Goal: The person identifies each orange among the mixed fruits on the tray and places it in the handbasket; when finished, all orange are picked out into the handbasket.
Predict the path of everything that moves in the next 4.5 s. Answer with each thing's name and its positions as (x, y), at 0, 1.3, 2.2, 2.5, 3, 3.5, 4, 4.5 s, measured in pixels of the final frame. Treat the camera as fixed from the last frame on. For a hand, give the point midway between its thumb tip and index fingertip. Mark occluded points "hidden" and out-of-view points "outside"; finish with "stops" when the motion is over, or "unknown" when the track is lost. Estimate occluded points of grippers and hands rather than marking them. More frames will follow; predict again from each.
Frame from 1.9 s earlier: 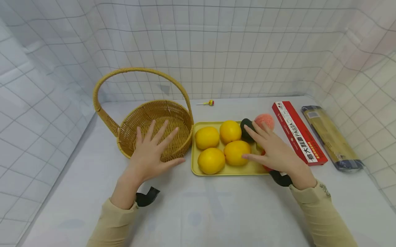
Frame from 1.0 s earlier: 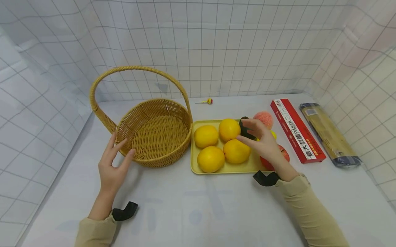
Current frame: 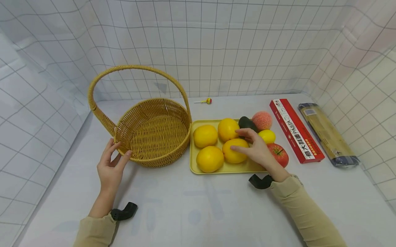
orange: (235, 151) (235, 150) (235, 150) (236, 150) (237, 132) (186, 110) (156, 130) (159, 141)
right hand: (228, 139) (226, 146) (226, 146) (226, 146) (228, 126) (175, 107) (143, 128) (145, 142)

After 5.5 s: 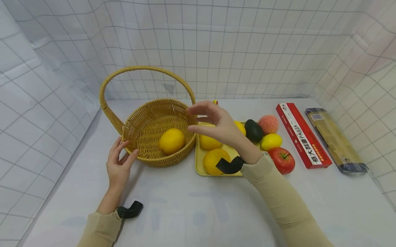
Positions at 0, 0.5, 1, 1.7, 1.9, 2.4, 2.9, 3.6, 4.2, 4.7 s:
orange: (216, 162) (216, 162) (216, 162) (216, 162) (216, 162) (216, 162) (216, 162) (217, 162) (217, 160) (196, 131)
right hand: (184, 120) (206, 132) (207, 144) (208, 149) (209, 150) (208, 152) (208, 154) (207, 155) (208, 152) (189, 124)

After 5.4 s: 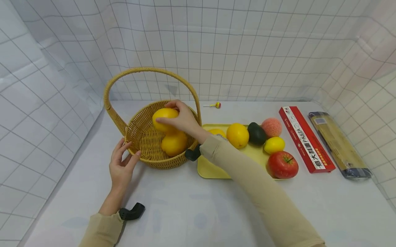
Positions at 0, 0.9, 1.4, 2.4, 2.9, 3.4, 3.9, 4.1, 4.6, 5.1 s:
orange: (166, 120) (171, 128) stops
orange: (216, 133) (216, 133) (216, 133) (216, 133) (216, 133) (215, 140) (212, 141) stops
right hand: (156, 113) (162, 121) (187, 120) (211, 121) (208, 124) (203, 131) (200, 137) (200, 138) stops

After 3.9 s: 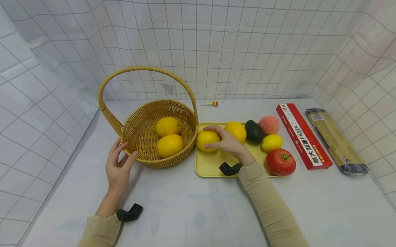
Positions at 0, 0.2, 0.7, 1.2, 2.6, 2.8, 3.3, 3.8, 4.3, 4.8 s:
orange: (209, 141) (209, 141) (208, 141) (208, 143) (158, 121) (150, 125) (147, 134) (140, 140) stops
right hand: (198, 137) (197, 137) (198, 137) (198, 140) (149, 119) (140, 122) (135, 134) (139, 128) (165, 120) (210, 113)

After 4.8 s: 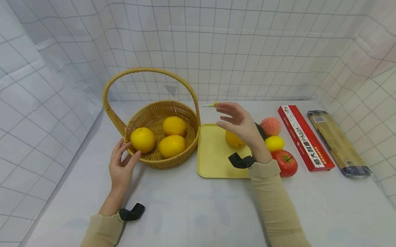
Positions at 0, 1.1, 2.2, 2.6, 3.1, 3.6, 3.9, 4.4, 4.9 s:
orange: (234, 138) (234, 138) (227, 138) (225, 139) (223, 140) (224, 140) (226, 141) (200, 129) (163, 118)
right hand: (212, 114) (227, 118) (217, 127) (214, 131) (211, 133) (211, 134) (213, 134) (186, 124) (149, 117)

